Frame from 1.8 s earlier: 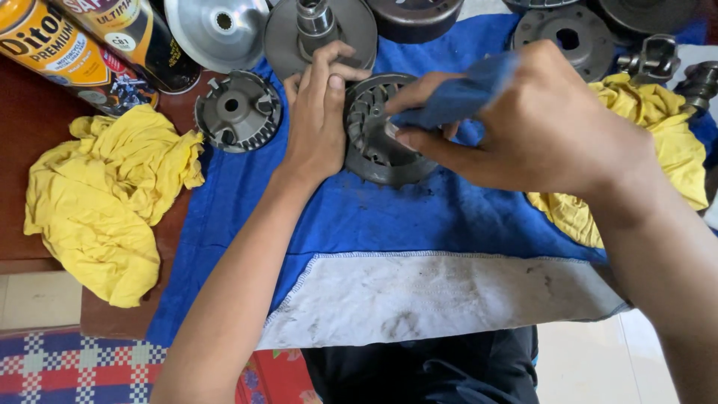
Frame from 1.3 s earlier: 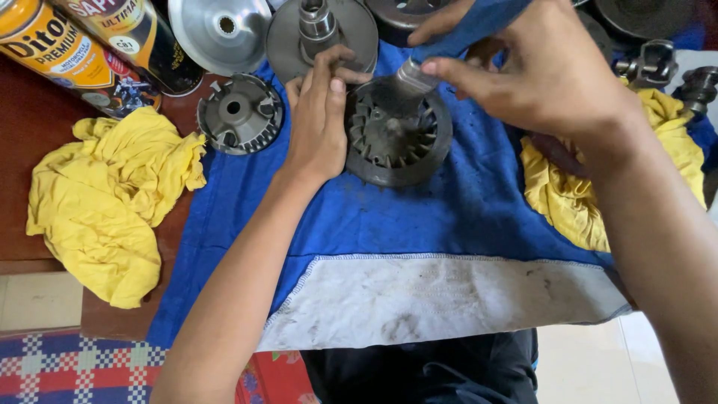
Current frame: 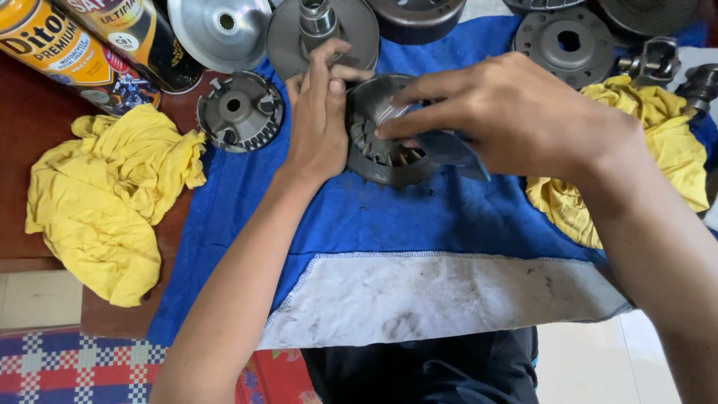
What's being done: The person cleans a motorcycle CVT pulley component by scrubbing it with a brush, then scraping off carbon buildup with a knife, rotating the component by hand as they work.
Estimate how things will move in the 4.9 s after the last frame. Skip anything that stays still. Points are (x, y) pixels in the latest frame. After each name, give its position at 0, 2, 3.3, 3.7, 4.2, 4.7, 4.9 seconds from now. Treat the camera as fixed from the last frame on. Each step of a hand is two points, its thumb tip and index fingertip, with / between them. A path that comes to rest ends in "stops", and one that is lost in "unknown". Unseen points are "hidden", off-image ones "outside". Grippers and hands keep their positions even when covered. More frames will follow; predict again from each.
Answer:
blue-handled paintbrush: (432, 141) (542, 102) (483, 82) stops
knife with maroon handle: (559, 152) (559, 152) (502, 149) (476, 171) (462, 183) (472, 167) (469, 172)
left hand: (337, 81)/(351, 43) (357, 93)/(355, 73) (367, 101)/(372, 66) stops
right hand: (473, 130)/(390, 128) (488, 35)/(506, 23) (526, 150)/(532, 136) (490, 177)/(506, 169) (481, 190)/(494, 180) stops

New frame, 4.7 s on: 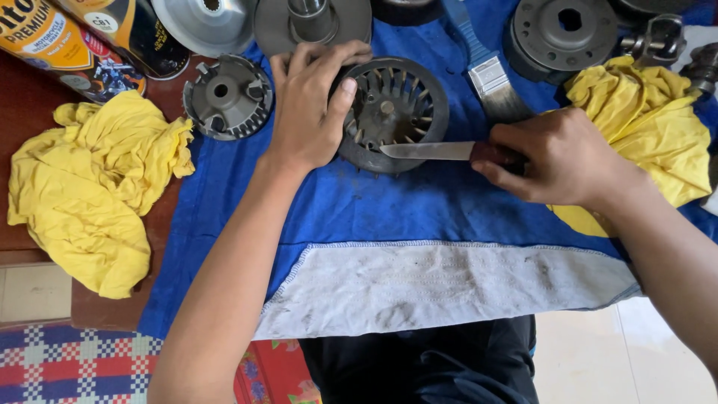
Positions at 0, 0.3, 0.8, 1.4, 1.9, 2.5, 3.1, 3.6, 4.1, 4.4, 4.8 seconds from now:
knife with maroon handle: (470, 151) (467, 156) (495, 118) (496, 97) (492, 101) (494, 97) (490, 104) (489, 103) (481, 103) (477, 100) (471, 91)
right hand: (479, 173)/(494, 161) (479, 175)/(496, 162) (507, 126)/(529, 115) (510, 109)/(527, 108) (506, 116)/(520, 112) (505, 116)/(523, 112) (501, 117)/(518, 115) (497, 118)/(515, 119) (490, 115)/(497, 112) (483, 108)/(496, 109) (477, 100)/(492, 98)

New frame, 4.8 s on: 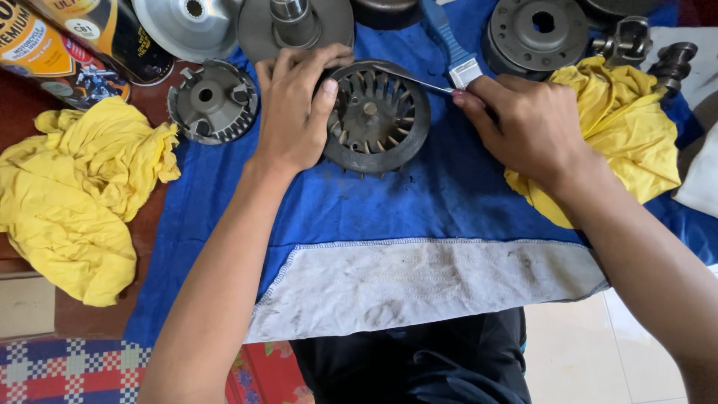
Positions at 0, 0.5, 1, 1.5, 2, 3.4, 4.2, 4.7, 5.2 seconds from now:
knife with maroon handle: (451, 92) (451, 83) (427, 68) (422, 72) (400, 94) (422, 72) (389, 79) (377, 100) (363, 126)
left hand: (337, 81)/(346, 50) (338, 78)/(332, 46) (302, 68)/(322, 43) (271, 54)/(312, 51) (271, 53)/(304, 41) (246, 48)/(293, 34) (225, 48)/(257, 23) stops
right hand: (456, 100)/(470, 98) (454, 94)/(468, 91) (434, 73)/(452, 72) (432, 73)/(454, 73) (419, 104)/(423, 85) (458, 93)/(453, 70) (414, 103)/(415, 86) (397, 114)/(401, 93) (391, 130)/(387, 108)

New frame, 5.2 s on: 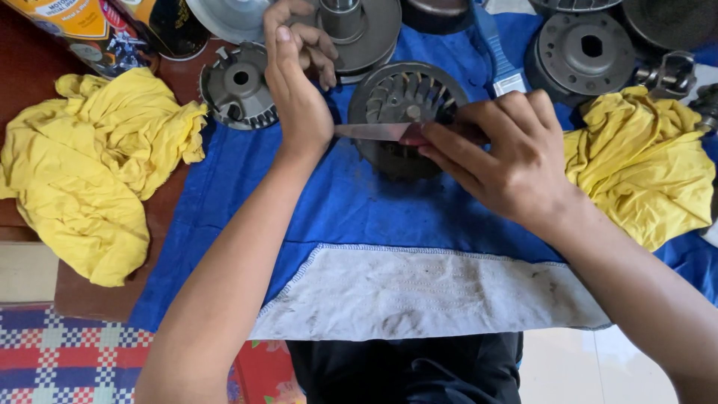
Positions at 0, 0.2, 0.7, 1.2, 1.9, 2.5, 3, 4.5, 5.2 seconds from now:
knife with maroon handle: (406, 132) (437, 87) (444, 80) (449, 77) (415, 93) (420, 84) (405, 115) (435, 78) (438, 85)
left hand: (277, 34)/(310, 14) (275, 33)/(311, 14) (278, 35)/(313, 16) (278, 34)/(313, 13) (278, 35)/(310, 12) (281, 32)/(314, 13) (283, 33)/(315, 14) (290, 23)/(307, 3) (338, 92)/(344, 75)
right hand: (434, 140)/(435, 117) (456, 108)/(461, 91) (465, 103)/(473, 87) (473, 97)/(479, 81) (444, 106)/(439, 89) (448, 106)/(443, 88) (440, 115)/(434, 97) (461, 97)/(458, 82) (471, 98)/(467, 83)

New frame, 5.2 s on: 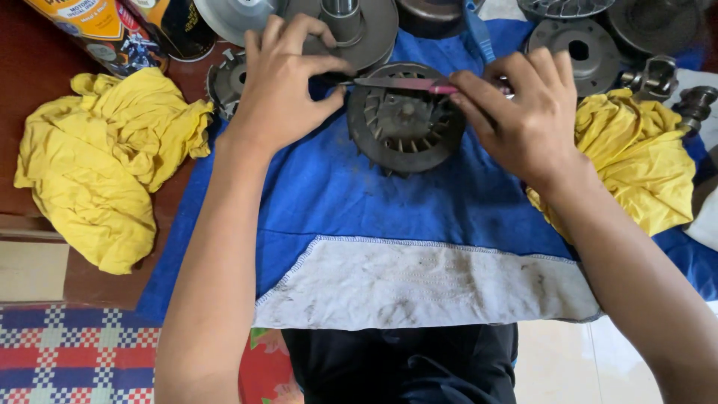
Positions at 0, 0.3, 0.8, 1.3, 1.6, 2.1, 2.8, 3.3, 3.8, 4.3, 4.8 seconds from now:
knife with maroon handle: (432, 86) (446, 74) (395, 133) (395, 147) (405, 140) (416, 127) (428, 136) (426, 111) (422, 105) (417, 110) (410, 144)
left hand: (338, 94)/(344, 78) (341, 90)/(342, 84) (321, 56)/(318, 54) (322, 47)/(322, 20) (324, 47)/(322, 19) (320, 42)/(317, 19) (320, 41)/(318, 20) (321, 42)/(319, 21) (324, 46)/(322, 22) (333, 54)/(345, 29) (315, 53)/(350, 30)
right hand: (463, 99)/(459, 84) (481, 86)/(476, 73) (426, 137)/(416, 118) (423, 146)/(415, 128) (429, 137)/(425, 119) (448, 124)/(444, 107) (463, 124)/(462, 108) (462, 120)/(463, 104) (458, 115)/(455, 97) (449, 119)/(439, 104) (443, 138)/(433, 120)

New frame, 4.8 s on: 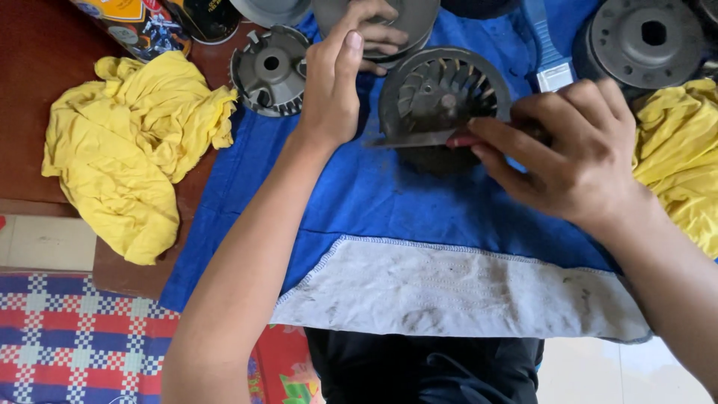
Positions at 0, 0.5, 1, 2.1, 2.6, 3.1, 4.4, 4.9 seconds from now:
knife with maroon handle: (452, 138) (467, 136) (483, 109) (602, 73) (592, 92) (603, 91) (586, 110) (612, 95)
left hand: (352, 33)/(391, 6) (375, 45)/(400, 2) (379, 47)/(405, 7) (450, 163)/(466, 107) (452, 157)/(459, 112) (451, 157)/(460, 108) (456, 140)/(455, 100) (456, 139)/(456, 100)
right hand: (490, 133)/(482, 113) (513, 141)/(509, 120) (533, 125)/(532, 108) (668, 38)/(653, 64) (646, 54)/(655, 65) (661, 65)/(660, 74) (666, 66)/(666, 63) (680, 72)/(678, 70)

